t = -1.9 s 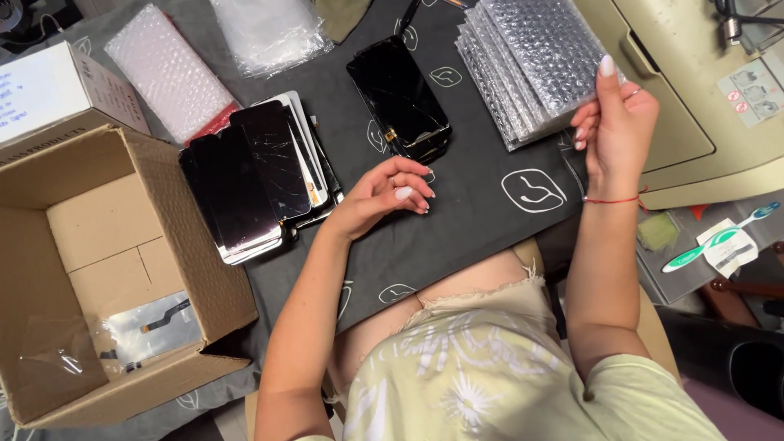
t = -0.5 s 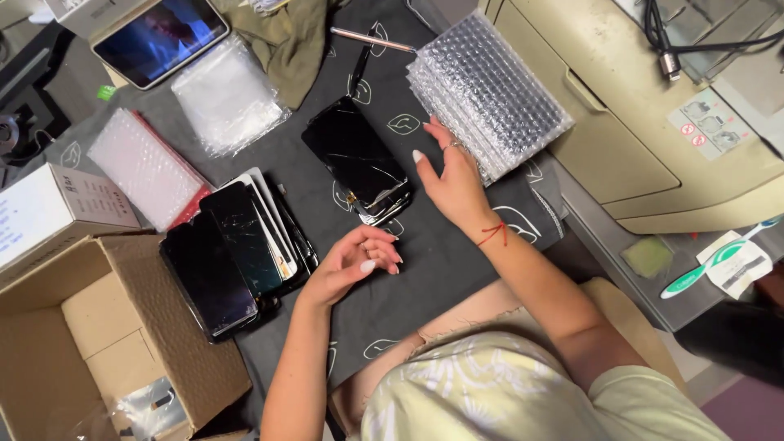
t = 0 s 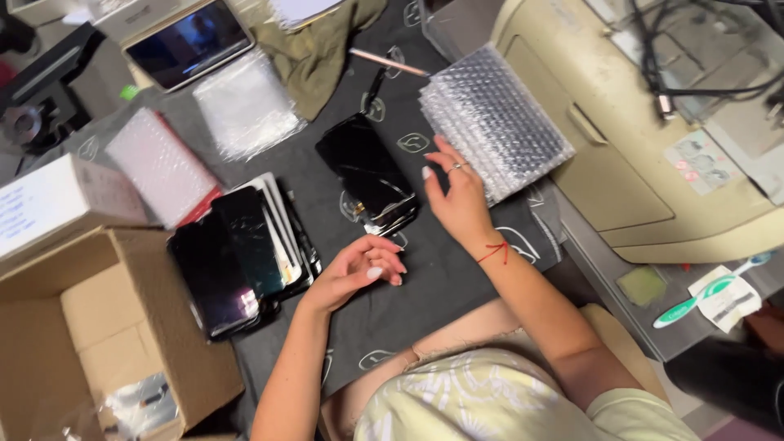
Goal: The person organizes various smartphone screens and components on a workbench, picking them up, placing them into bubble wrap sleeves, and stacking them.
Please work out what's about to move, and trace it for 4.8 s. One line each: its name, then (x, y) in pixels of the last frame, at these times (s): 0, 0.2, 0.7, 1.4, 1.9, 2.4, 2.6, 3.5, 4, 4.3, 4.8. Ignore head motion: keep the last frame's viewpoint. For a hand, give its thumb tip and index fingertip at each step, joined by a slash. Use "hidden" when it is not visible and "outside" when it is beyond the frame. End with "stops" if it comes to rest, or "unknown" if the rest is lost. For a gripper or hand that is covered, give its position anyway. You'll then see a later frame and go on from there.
clear plastic bag: hidden hidden hidden hidden hidden hidden (231, 122) hidden hidden (246, 217) (302, 219)
left hand: (376, 272)/(396, 249) (380, 270)/(392, 260) (368, 269)/(358, 280) (355, 274)/(338, 278) (355, 273)/(339, 277) (354, 272)/(340, 279) (354, 272)/(339, 279) (363, 269)/(363, 280) (362, 263)/(369, 269) (275, 222)/(328, 210) (327, 243)/(325, 209)
right hand: (424, 173)/(425, 158) (420, 177)/(424, 159) (388, 170)/(378, 156) (252, 111)/(259, 110) (228, 168)/(215, 124) (242, 100)/(253, 99) (242, 121)/(235, 100) unknown

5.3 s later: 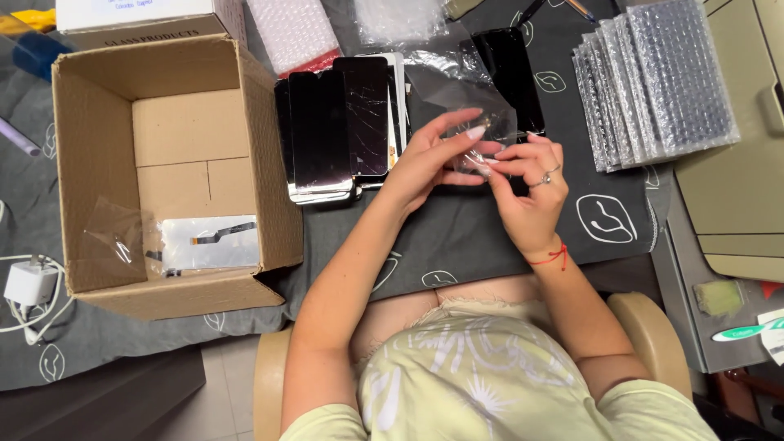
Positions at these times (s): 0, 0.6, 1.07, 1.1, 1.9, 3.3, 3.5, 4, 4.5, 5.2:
cracked black phone screen with gold flex cable: (510, 82) (510, 82) (510, 82) (510, 82) (510, 82) (508, 96) (514, 96) (537, 97) (598, 92) (517, 162)
clear plastic bag: (458, 104) (449, 98) (469, 95) (470, 95) (460, 84) (448, 66) (449, 70) (453, 72) (453, 81) (455, 79)
left hand: (476, 129)/(481, 113) (477, 137)/(489, 116) (502, 170)/(467, 97) (503, 169)/(469, 98) (476, 145)/(488, 134) (418, 110)/(429, 83) (422, 110)/(432, 85) (427, 120)/(445, 96) (427, 117)/(442, 106) (441, 130)/(453, 100)
right hand: (483, 163)/(492, 165) (483, 157)/(485, 162) (494, 152)/(504, 157) (495, 150)/(506, 156) (502, 142)/(505, 132) (496, 162)/(511, 130) (510, 157)/(515, 131) (575, 141)/(568, 122) (648, 139)/(641, 130) (607, 205)/(582, 179)

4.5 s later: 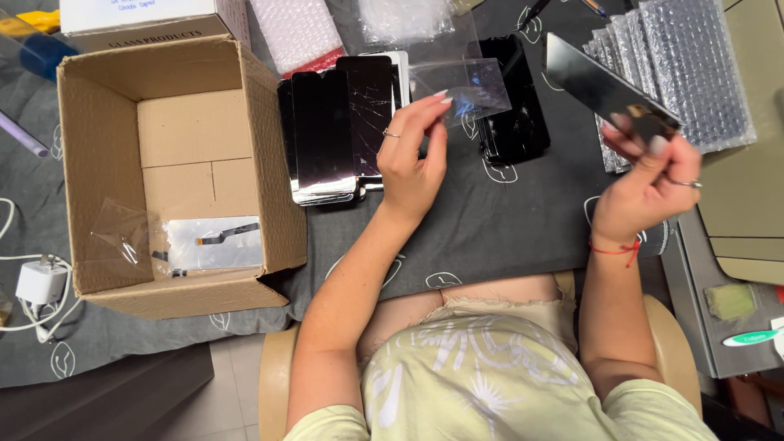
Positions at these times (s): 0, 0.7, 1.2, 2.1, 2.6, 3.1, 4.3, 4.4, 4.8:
cracked black phone screen with gold flex cable: (610, 91) (525, 165) (510, 160) (477, 134) (469, 127) (463, 130) (460, 131) (460, 131) (449, 132)
clear plastic bag: (459, 81) (461, 79) (463, 80) (454, 88) (448, 84) (437, 83) (439, 89) (440, 89) (443, 105)
left hand: (432, 118)/(448, 107) (446, 131)/(459, 101) (440, 135)/(467, 107) (466, 145)/(490, 121) (446, 137)/(476, 115) (445, 139)/(477, 124) (453, 146)/(461, 138) (453, 145)/(459, 137) (438, 144)/(435, 142)
right hand: (663, 140)/(655, 130) (619, 210)/(593, 182) (568, 216)/(555, 189) (498, 158)/(499, 134) (490, 140)/(487, 126) (494, 141)/(485, 131) (477, 133)/(479, 117) (477, 134)/(479, 116) (469, 138)/(474, 118)

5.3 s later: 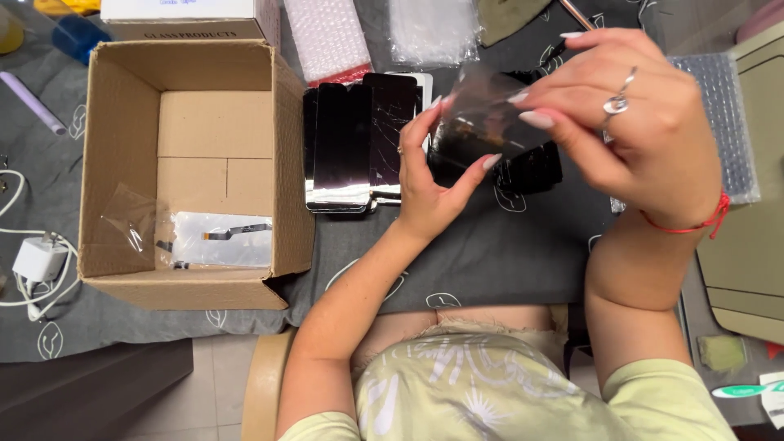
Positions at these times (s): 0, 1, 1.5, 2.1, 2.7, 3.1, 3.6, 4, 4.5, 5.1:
cracked black phone screen with gold flex cable: (468, 137) (487, 172) (496, 215) (524, 249) (526, 238) (531, 235) (607, 237) (629, 212) (602, 149) (599, 142)
clear plastic bag: (475, 120) (499, 141) (512, 190) (524, 249) (526, 237) (531, 235) (611, 237) (630, 210) (604, 150) (601, 143)
left hand: (489, 159)/(436, 107) (465, 143)/(476, 140) (487, 171)/(497, 164) (485, 202)/(509, 208) (502, 219)/(489, 187) (494, 224)/(496, 217) (553, 252)/(570, 243) (561, 239)/(574, 233) (525, 193)/(536, 192) (524, 190)/(536, 190)
right hand: (537, 108)/(526, 114) (527, 131)/(540, 55) (523, 183)/(525, 178) (558, 211)/(542, 216) (546, 225)/(569, 227) (552, 230)/(579, 182) (637, 300)/(596, 289) (618, 256)/(627, 237) (606, 186)/(622, 171) (590, 178)/(618, 158)

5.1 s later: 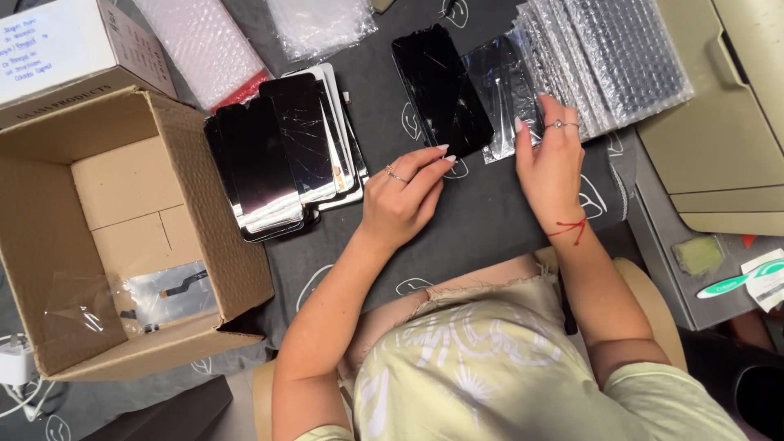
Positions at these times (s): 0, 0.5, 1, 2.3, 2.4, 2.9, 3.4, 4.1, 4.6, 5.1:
clear plastic bag: (505, 96) (488, 97) stops
stack of black phone screens: (441, 93) (441, 93) (442, 90) (390, 113) (383, 116) (378, 121) (376, 123) (371, 126) stops
left hand: (440, 169)/(451, 166) (438, 164)/(448, 160) (446, 157)/(406, 104) (429, 170)/(373, 126) (429, 179)/(373, 132) (394, 192)/(381, 145) (384, 194)/(372, 146) (399, 189)/(357, 144) (393, 188)/(375, 157) (385, 188)/(370, 159)
right hand: (520, 125)/(540, 97) (517, 132)/(518, 114) (467, 92)/(466, 67) (412, 129)/(422, 95) (409, 134)/(419, 97) (415, 137)/(410, 102) (413, 147)/(413, 108) (398, 135)/(411, 99) (389, 144)/(396, 105) (390, 116)/(406, 66)

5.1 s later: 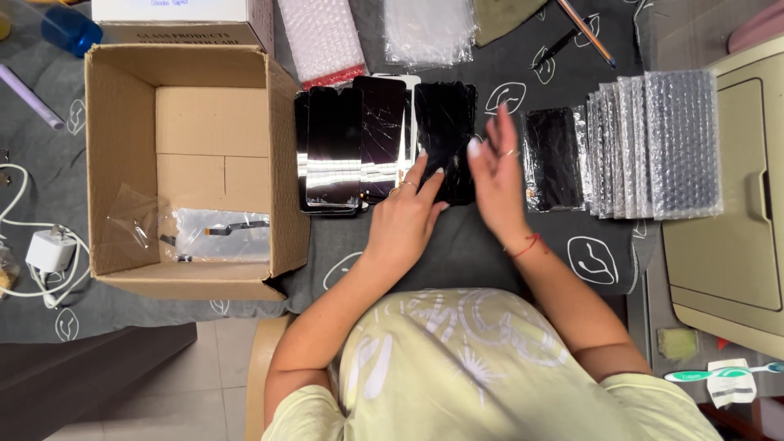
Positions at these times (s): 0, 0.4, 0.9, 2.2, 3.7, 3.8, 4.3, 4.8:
clear plastic bag: hidden (422, 8) (417, 2) (485, 93) (343, 148) stops
left hand: (442, 203)/(438, 174) (456, 168)/(445, 140) (463, 89)/(430, 39) (457, 106)/(443, 38) (354, 216)/(353, 202) (352, 214)/(351, 205) (364, 213)/(359, 207) (360, 211)/(361, 212)
right hand: (470, 146)/(498, 107) (425, 52)/(423, 5) outside (504, 114)/(511, 116) (461, 200)/(448, 177) (459, 202)/(453, 179) (456, 208)/(454, 191) (448, 208)/(449, 187)

